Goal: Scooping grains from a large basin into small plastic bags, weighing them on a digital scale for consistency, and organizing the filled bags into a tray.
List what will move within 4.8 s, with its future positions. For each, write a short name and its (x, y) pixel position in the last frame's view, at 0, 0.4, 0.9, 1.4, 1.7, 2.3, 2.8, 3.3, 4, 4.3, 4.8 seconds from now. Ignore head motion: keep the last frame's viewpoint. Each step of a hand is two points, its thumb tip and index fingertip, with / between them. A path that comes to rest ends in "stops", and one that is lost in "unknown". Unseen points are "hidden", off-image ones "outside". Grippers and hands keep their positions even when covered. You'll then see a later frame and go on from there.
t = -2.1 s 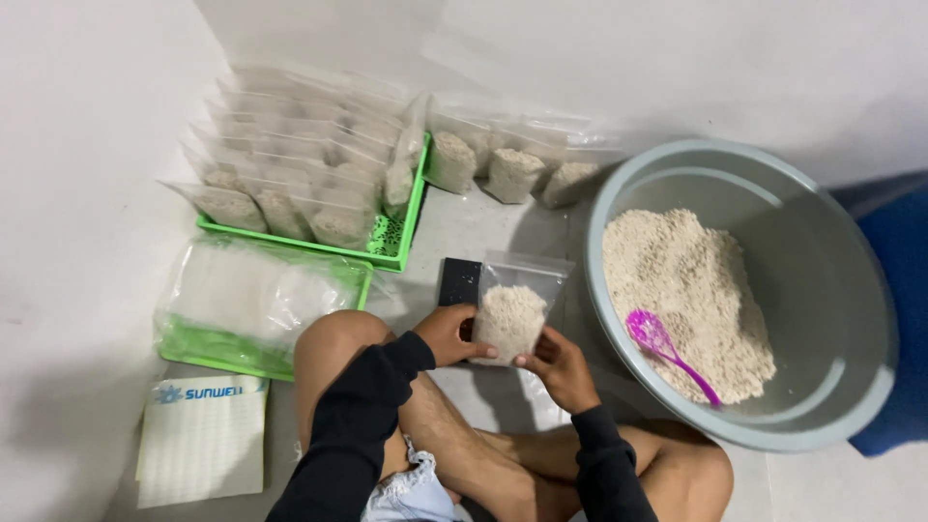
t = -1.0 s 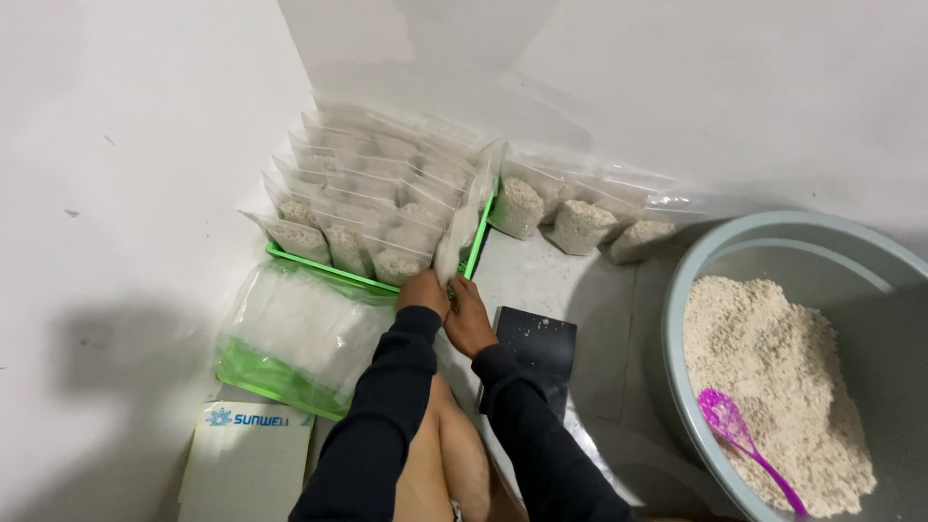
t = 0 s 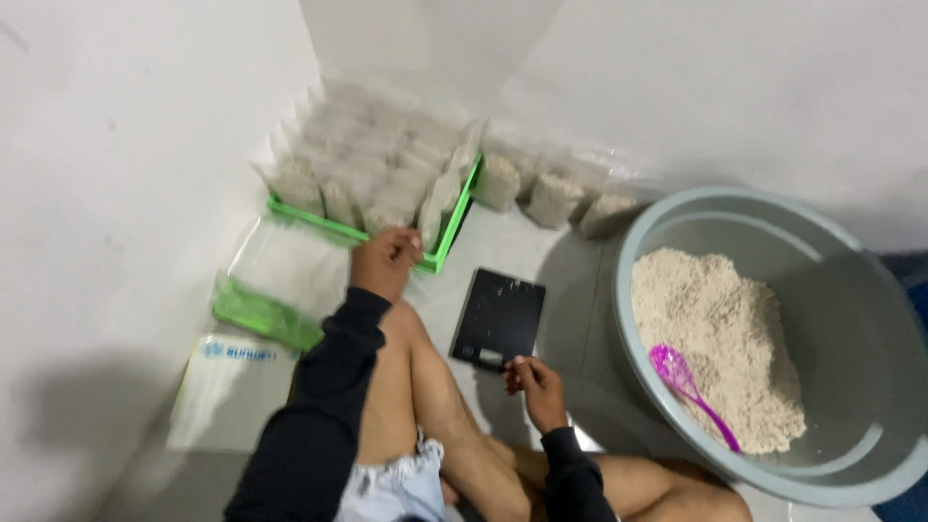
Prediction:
clear zip bag: hidden hidden hidden hidden hidden (366, 284) (376, 292) (384, 303) (504, 358) (531, 370) (531, 382)
left hand: (411, 249)/(414, 243) (331, 274)/(334, 269) (330, 294)/(319, 279) (324, 291)/(322, 280) (328, 290)/(325, 277) (325, 292)/(323, 276) (335, 294)/(328, 276) (338, 293)/(327, 278) (451, 334)/(434, 282) (546, 449)/(549, 342) (541, 430)/(537, 333)
right hand: (518, 357)/(506, 367) (457, 340)/(453, 339) (370, 286)/(371, 267) (364, 281)/(373, 282) (370, 275)/(376, 278) (384, 274)/(384, 278) (364, 286)/(369, 286) (393, 286)/(387, 285) (522, 347)/(530, 354) (542, 368)/(548, 381) (564, 381)/(560, 372)

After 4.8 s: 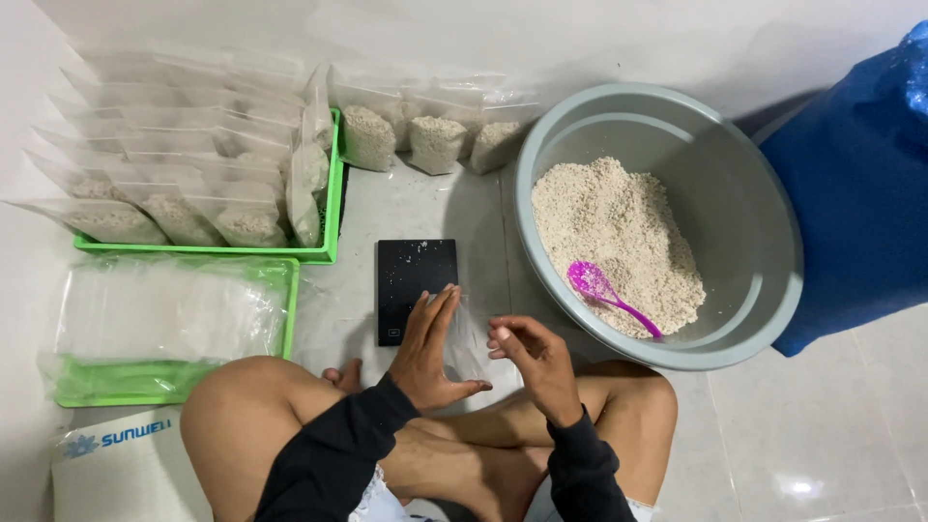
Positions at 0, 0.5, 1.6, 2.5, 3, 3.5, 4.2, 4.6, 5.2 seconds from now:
clear zip bag: (467, 342) (463, 341) (470, 314) (474, 314) (475, 317) (469, 320) (470, 322) (491, 322) (494, 323)
left hand: (490, 383)/(458, 292) (483, 359)/(460, 301) (401, 282)/(390, 264) (435, 294)/(434, 283) (442, 297)/(437, 286) (442, 293)/(437, 283) (440, 296)/(438, 294) (433, 302)/(435, 307) (430, 293)/(425, 274)
right hand: (498, 330)/(492, 321) (497, 334)/(499, 316) (500, 326)/(490, 299) (505, 323)/(493, 300) (498, 327)/(487, 306) (495, 330)/(482, 307) (490, 328)/(478, 306) (560, 321)/(536, 299) (543, 326)/(519, 300)

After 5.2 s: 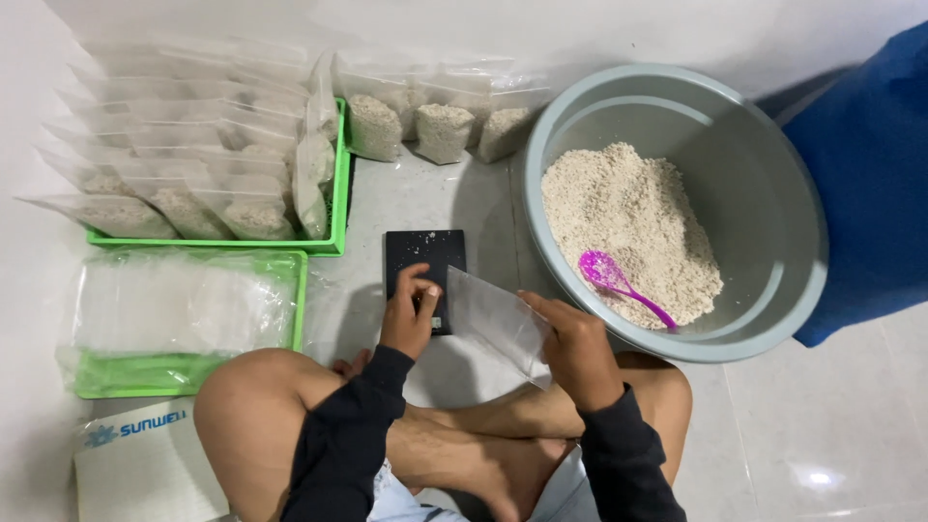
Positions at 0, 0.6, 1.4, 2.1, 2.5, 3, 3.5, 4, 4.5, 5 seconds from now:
clear zip bag: (496, 319) (481, 317) (480, 328) (640, 211) (629, 216) (628, 219) (629, 219) (611, 221) (621, 214) (619, 223)
magenta plastic scoop: (619, 283) (619, 283) (619, 283) (602, 288) (642, 247) (676, 244) (723, 241) (624, 214) (689, 235) (691, 247)
left hand: (432, 289)/(427, 269) (500, 340)/(478, 283) (499, 349)/(477, 296) (648, 237)/(655, 173) (637, 244)/(634, 175) (628, 249)/(631, 179) (633, 251)/(628, 178) (622, 253)/(627, 185) (623, 236)/(616, 179) (616, 254)/(618, 188)
right hand: (545, 322)/(521, 296) (495, 320)/(497, 290) (493, 316)/(498, 289) (620, 295)/(621, 299) (658, 254)/(658, 249) (621, 290)/(616, 300) (759, 251)/(741, 262) (642, 221)/(643, 227) (717, 249)/(721, 255) (635, 305)/(639, 310)

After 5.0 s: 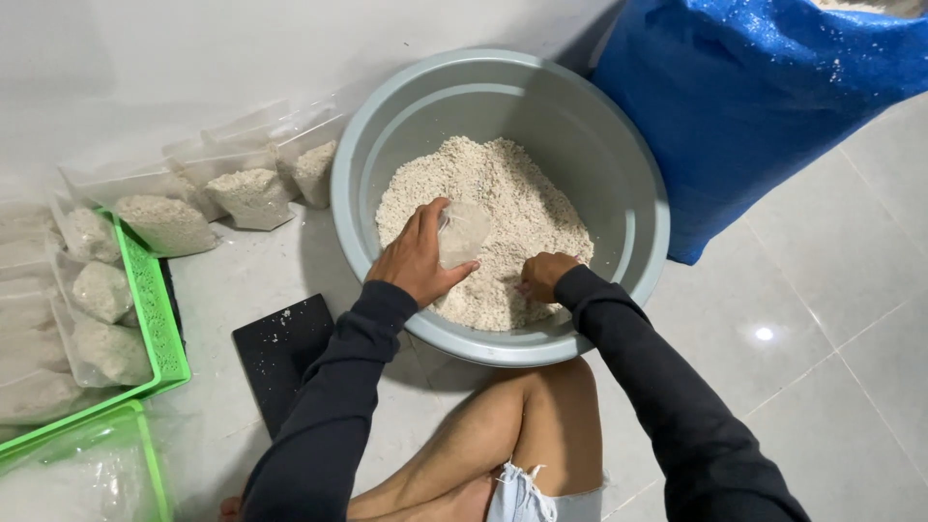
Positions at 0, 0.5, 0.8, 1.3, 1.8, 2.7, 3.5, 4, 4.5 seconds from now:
magenta plastic scoop: (545, 227) (551, 240) (524, 202) (474, 207) (517, 229) (547, 220) (530, 184) (494, 297) (538, 208)
right hand: (529, 289)/(534, 292) (573, 239)/(569, 248) (547, 196)/(557, 203) (502, 208)/(502, 214) (537, 228)/(532, 217) (577, 218)/(571, 227) (559, 187)/(563, 197) (505, 291)/(502, 292) (572, 208)/(583, 216)

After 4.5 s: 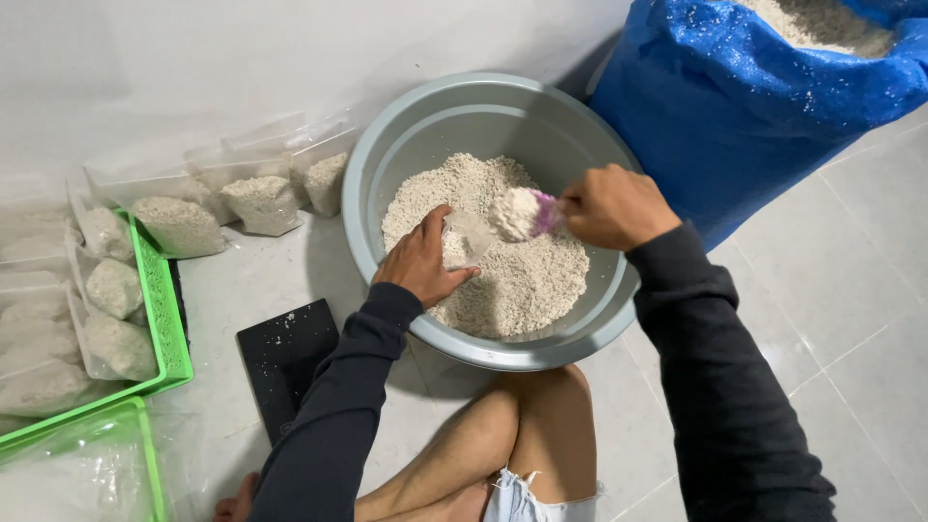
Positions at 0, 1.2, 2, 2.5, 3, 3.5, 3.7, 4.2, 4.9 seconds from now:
clear zip bag: (463, 242) (475, 243) (498, 258) (510, 252) (503, 257) (414, 269) (313, 324) (279, 359) (277, 362)
magenta plastic scoop: (536, 213) (507, 295) stops
left hand: (471, 270)/(447, 209) (460, 276)/(455, 205) (485, 229)/(472, 226) (496, 218)/(481, 216) (483, 227)/(476, 235) (385, 236)/(373, 244) (287, 291)/(283, 297) (248, 360)/(256, 359) (253, 402)/(262, 428)
right hand: (568, 214)/(578, 222) (479, 285)/(477, 266) (555, 241)/(539, 241) (571, 233)/(551, 230) (554, 246)/(539, 245) (481, 236)/(473, 239) (382, 272)/(366, 276) (322, 329)/(308, 326) (466, 264)/(476, 279)

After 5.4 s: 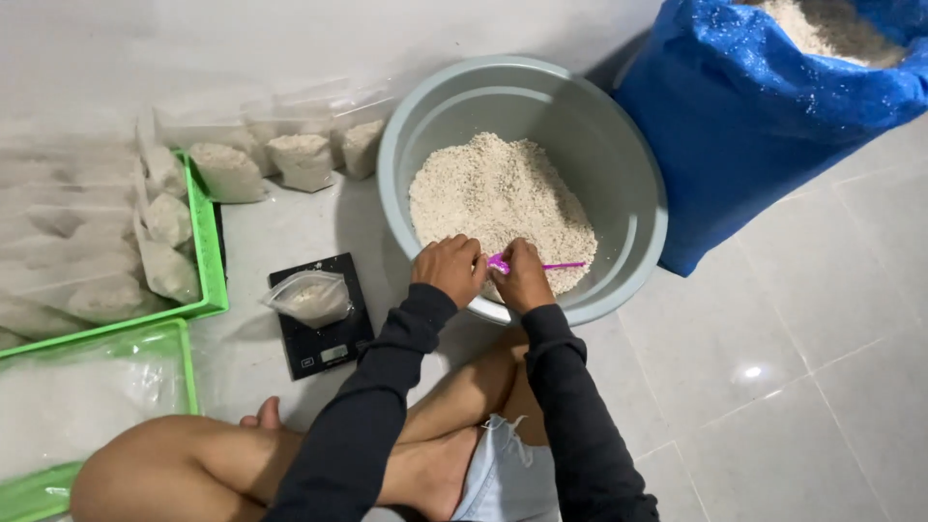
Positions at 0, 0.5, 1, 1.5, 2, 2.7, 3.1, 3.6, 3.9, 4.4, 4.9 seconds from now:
clear zip bag: (312, 297) (312, 297) (312, 297) (312, 297) (312, 297) (325, 276) (319, 286) (322, 279) (323, 283) stops
left hand: (483, 255)/(470, 265) (478, 272)/(488, 220) (502, 240)/(499, 183) (405, 377)/(430, 314) (298, 363)/(289, 347) (334, 289)/(310, 251) (312, 276)/(312, 271) (307, 273)/(304, 281) (309, 276)/(307, 280) (301, 277)/(304, 290) (310, 281)/(310, 283)
right hand: (492, 272)/(506, 257) (510, 265)/(505, 224) (504, 233)/(500, 258) (518, 242)/(518, 209) (512, 240)/(508, 236) (353, 295)/(368, 229) (337, 278)/(339, 269) (334, 272)/(339, 270) (333, 283)/(337, 274) (331, 281)/(338, 275) (325, 288)/(333, 282)

